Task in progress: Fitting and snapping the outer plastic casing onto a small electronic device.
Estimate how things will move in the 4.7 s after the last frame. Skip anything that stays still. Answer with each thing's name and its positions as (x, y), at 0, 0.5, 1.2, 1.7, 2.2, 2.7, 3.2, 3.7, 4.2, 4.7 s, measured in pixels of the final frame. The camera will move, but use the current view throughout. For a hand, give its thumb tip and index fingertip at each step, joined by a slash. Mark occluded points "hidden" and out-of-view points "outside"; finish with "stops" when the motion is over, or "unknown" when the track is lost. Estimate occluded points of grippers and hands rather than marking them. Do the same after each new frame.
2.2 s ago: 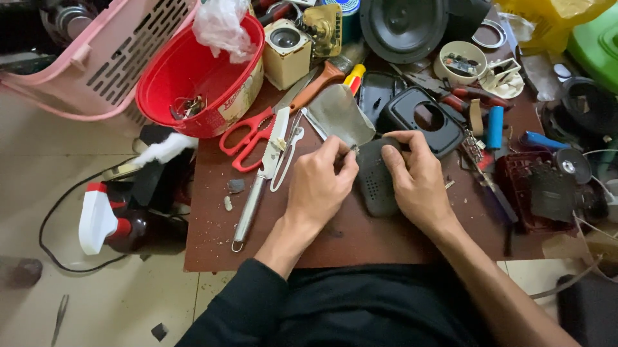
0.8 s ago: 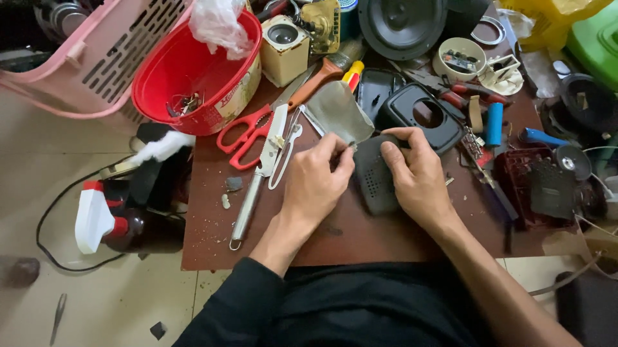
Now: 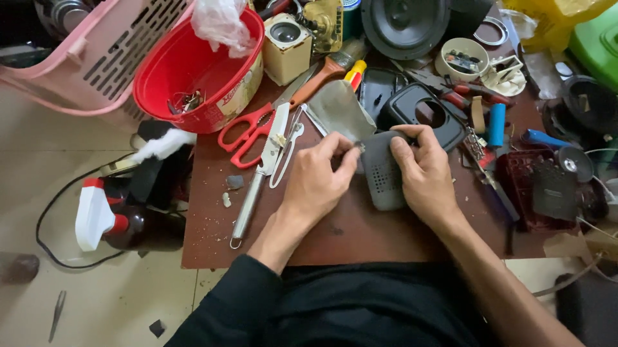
small folded sandpaper piece: (359, 147) (359, 148) (365, 159) (363, 157) (363, 154) (356, 150) (359, 157) (351, 142) (360, 153) (365, 159)
left hand: (361, 155)/(357, 156) (361, 155)/(356, 156) (363, 159)/(358, 161) (359, 158)/(355, 162) (357, 157)/(353, 158) (357, 158)/(352, 159) (356, 160)/(351, 162) (350, 148)/(348, 151) (360, 160)/(354, 161) (360, 160)/(355, 161)

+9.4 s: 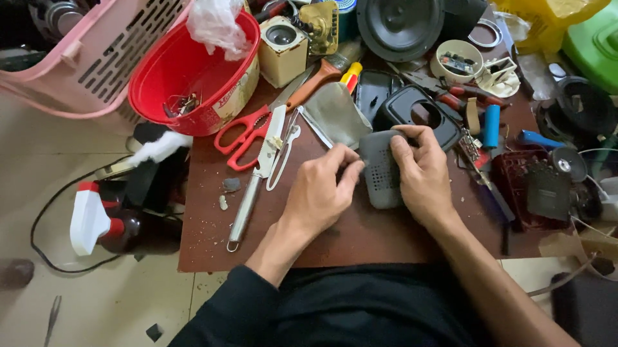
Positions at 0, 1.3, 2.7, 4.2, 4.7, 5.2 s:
small folded sandpaper piece: (365, 162) (362, 151) (365, 162) (366, 162) (364, 149) (368, 163)

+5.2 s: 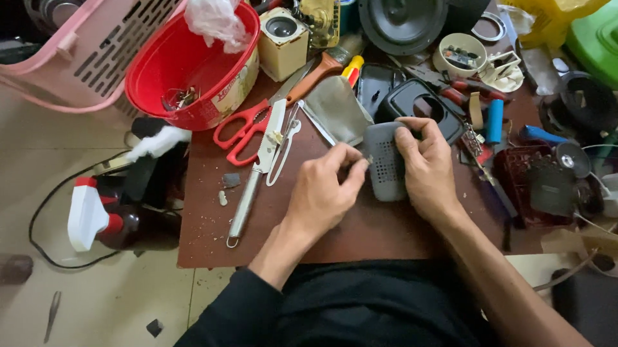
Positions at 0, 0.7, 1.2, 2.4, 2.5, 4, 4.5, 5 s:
dark grey perforated plastic casing: (388, 162) (377, 146) (376, 140) (377, 140) (377, 139) (372, 150) (374, 182) (364, 175)
small folded sandpaper piece: (370, 159) (353, 136) (354, 145) (355, 154) (355, 149) (330, 140) (333, 143) (336, 142)
left hand: (366, 163)/(363, 163) (350, 136)/(352, 140) (353, 145)/(349, 150) (353, 157)/(351, 162) (355, 150)/(351, 155) (330, 146)/(334, 149) (332, 148)/(336, 152) (336, 148)/(341, 150)
right hand: (405, 131)/(400, 121) (363, 126)/(371, 121) (374, 112)/(385, 92) (376, 110)/(383, 97) (377, 111)/(384, 97) (384, 128)/(382, 110) (366, 154)/(381, 114) (354, 205)/(368, 151)

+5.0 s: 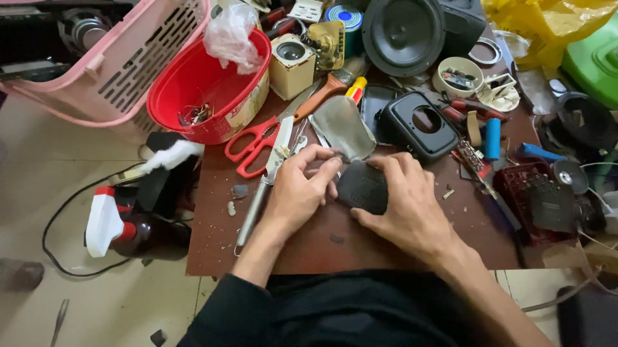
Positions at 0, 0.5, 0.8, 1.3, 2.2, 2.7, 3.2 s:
dark grey perforated plastic casing: (365, 187) (363, 146) (380, 141) (374, 150) stops
small folded sandpaper piece: (338, 156) (345, 159) (349, 161) (347, 154) (351, 165) (351, 160) (352, 156)
left hand: (338, 162)/(343, 163) (331, 153)/(336, 158) (349, 164)/(351, 166) (346, 158)/(349, 162) (349, 169)/(348, 174) (350, 164)/(349, 170) (350, 162)/(349, 168)
right hand: (355, 216)/(368, 165) (384, 157)/(412, 153) (383, 141)/(381, 139) (377, 142)/(374, 149) (369, 141)/(366, 150) stops

